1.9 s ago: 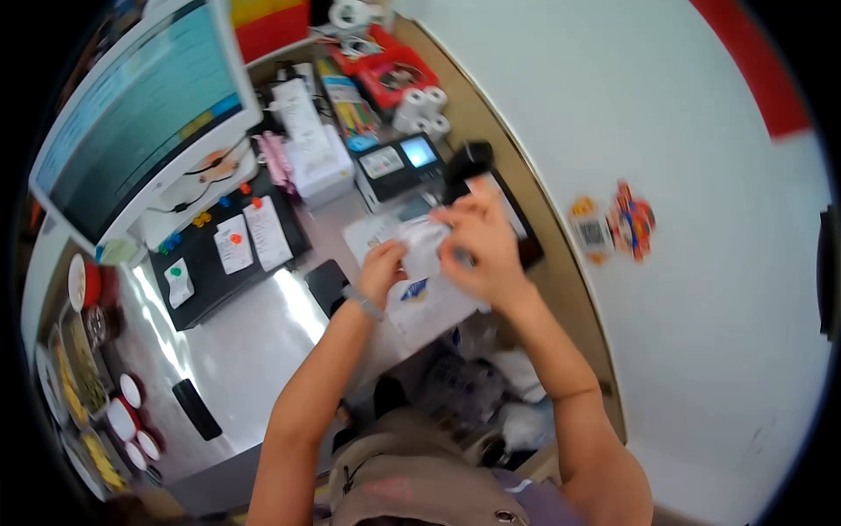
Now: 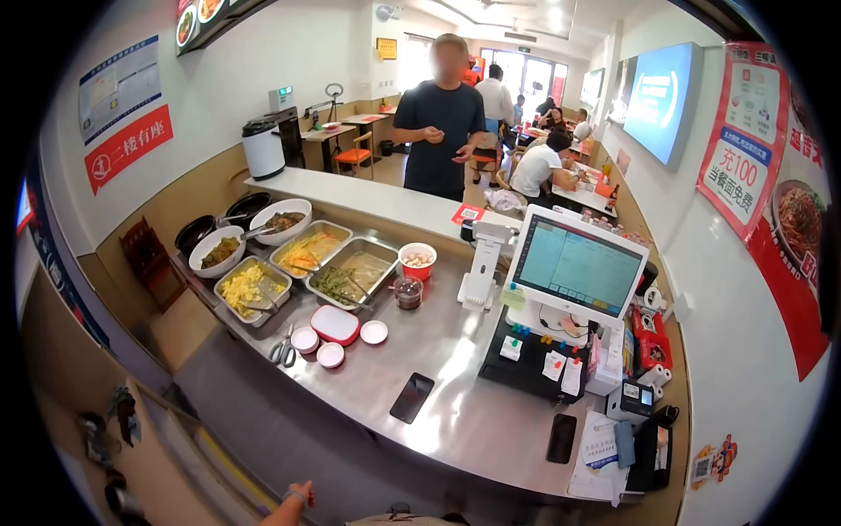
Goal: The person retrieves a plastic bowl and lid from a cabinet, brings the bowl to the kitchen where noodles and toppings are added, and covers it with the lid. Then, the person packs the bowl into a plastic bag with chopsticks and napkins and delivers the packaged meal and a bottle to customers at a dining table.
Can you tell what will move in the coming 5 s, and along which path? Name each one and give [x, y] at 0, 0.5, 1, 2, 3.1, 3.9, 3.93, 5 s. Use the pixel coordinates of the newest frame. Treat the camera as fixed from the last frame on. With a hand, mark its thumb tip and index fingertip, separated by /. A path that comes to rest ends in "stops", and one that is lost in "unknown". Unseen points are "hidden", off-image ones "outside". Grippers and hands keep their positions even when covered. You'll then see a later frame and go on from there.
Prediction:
blue split doorway curtain: [55, 292] [55, 292] [55, 292] [57, 309] hidden hidden hidden hidden
left hand: [305, 483]/[308, 494] outside [226, 495]/[245, 509] [65, 315]/[60, 321] unknown
right hand: [513, 517]/[514, 514] [437, 445]/[437, 453] [234, 411]/[240, 411] [63, 298]/[62, 302] unknown

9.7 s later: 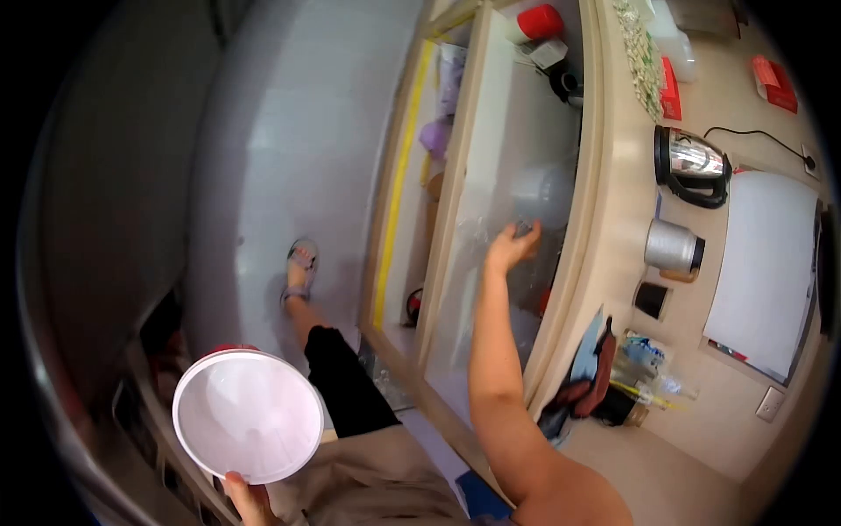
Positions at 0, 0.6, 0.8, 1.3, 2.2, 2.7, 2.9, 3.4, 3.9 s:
red plastic takeaway bowl with white inside: [247, 414] [245, 240] [249, 223] [307, 172] [319, 195] [296, 196] [306, 173] [313, 176] [320, 178]
clear round plastic lid: hidden hidden hidden hidden hidden hidden hidden [541, 196] [543, 177]
left hand: [224, 476]/[217, 442] [183, 248]/[204, 250] [188, 221]/[208, 230] [263, 182]/[259, 177] [293, 207]/[294, 209] [270, 209]/[266, 208] [284, 180]/[286, 183] unknown
right hand: [511, 223]/[536, 222] [534, 195]/[543, 198] [536, 195]/[544, 197] [547, 200]/[553, 204] [594, 208]/[601, 217] [577, 197]/[588, 195] [583, 206]/[593, 200] [532, 210]/[551, 201] [532, 192]/[556, 182]

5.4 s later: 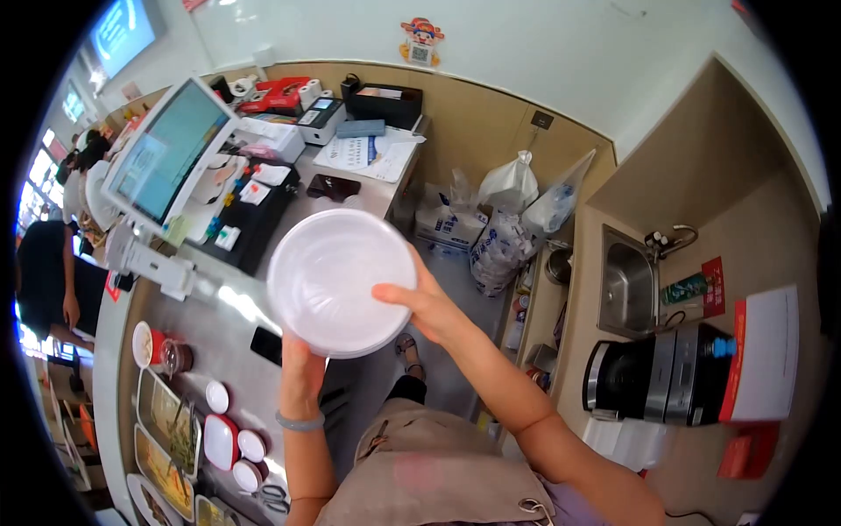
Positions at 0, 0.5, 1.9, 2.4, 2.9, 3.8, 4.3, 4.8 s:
red plastic takeaway bowl with white inside: [342, 285] [316, 212] [342, 232] [336, 254] [329, 277] [84, 362] [63, 333] [67, 322]
clear round plastic lid: [342, 281] [308, 220] [345, 239] [340, 261] [333, 283] [83, 371] [60, 336] [61, 322]
translucent plastic carrier bag: [510, 184] [510, 184] [511, 194] [486, 207] [486, 199] [133, 241] [87, 277] [91, 301]
left hand: [269, 337]/[304, 293] [296, 232]/[296, 240] [358, 249]/[336, 278] [354, 277]/[336, 309] [354, 306]/[337, 338] [86, 400]/[94, 380] [58, 355]/[69, 341] [56, 339]/[70, 329]
right hand: [378, 291]/[381, 240] [483, 210]/[487, 216] [499, 190]/[496, 187] [471, 202]/[475, 202] [451, 197]/[459, 199] [87, 193]/[79, 211] [61, 234]/[58, 244] [55, 233]/[58, 234]

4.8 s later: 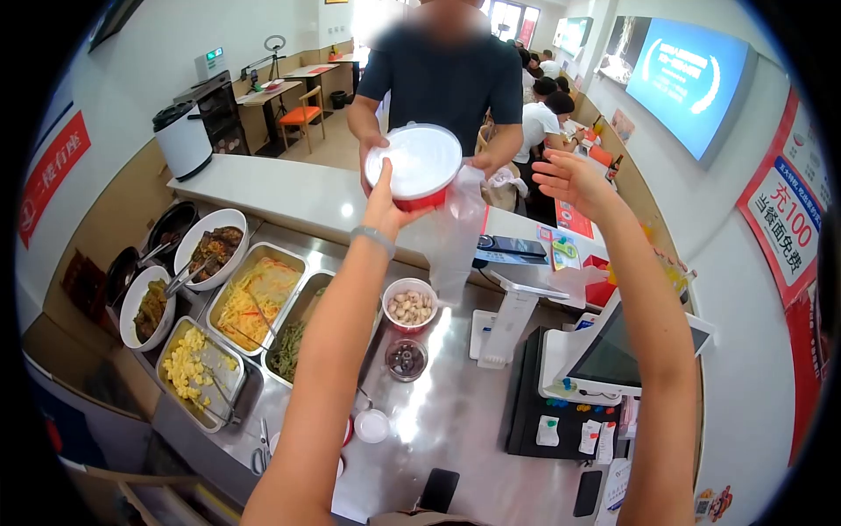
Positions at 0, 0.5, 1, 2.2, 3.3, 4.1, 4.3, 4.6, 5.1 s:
red plastic takeaway bowl with white inside: [415, 174] [398, 140] [398, 140] hidden hidden hidden hidden hidden hidden
clear round plastic lid: [413, 159] [393, 123] [393, 123] hidden hidden hidden hidden hidden hidden
left hand: [386, 155]/[404, 174] [356, 164]/[366, 180] outside outside unknown
right hand: [555, 158]/[546, 155] [684, 202]/[657, 193] [660, 517]/[654, 514] outside outside outside outside outside outside

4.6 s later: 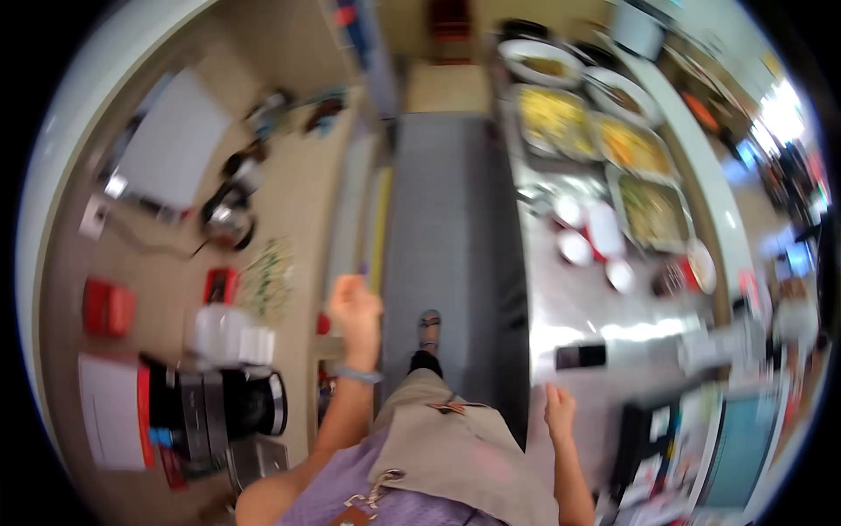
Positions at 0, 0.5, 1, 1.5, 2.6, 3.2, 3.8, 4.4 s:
blue split doorway curtain: [352, 32] [352, 32] [352, 32] [352, 32] outside outside [205, 13] [205, 13]
left hand: [356, 275]/[362, 290] [346, 121]/[353, 113] [364, 59]/[361, 52] [366, 11]/[361, 5] outside/[293, 0] [222, 54]/[217, 46] [188, 98]/[184, 107] [186, 93]/[185, 94]
right hand: [549, 384]/[548, 402] [454, 189]/[462, 205] [430, 60]/[437, 67] [362, 1]/[364, 7] outside [221, 39]/[220, 39] [178, 98]/[181, 101] [171, 122]/[176, 121]

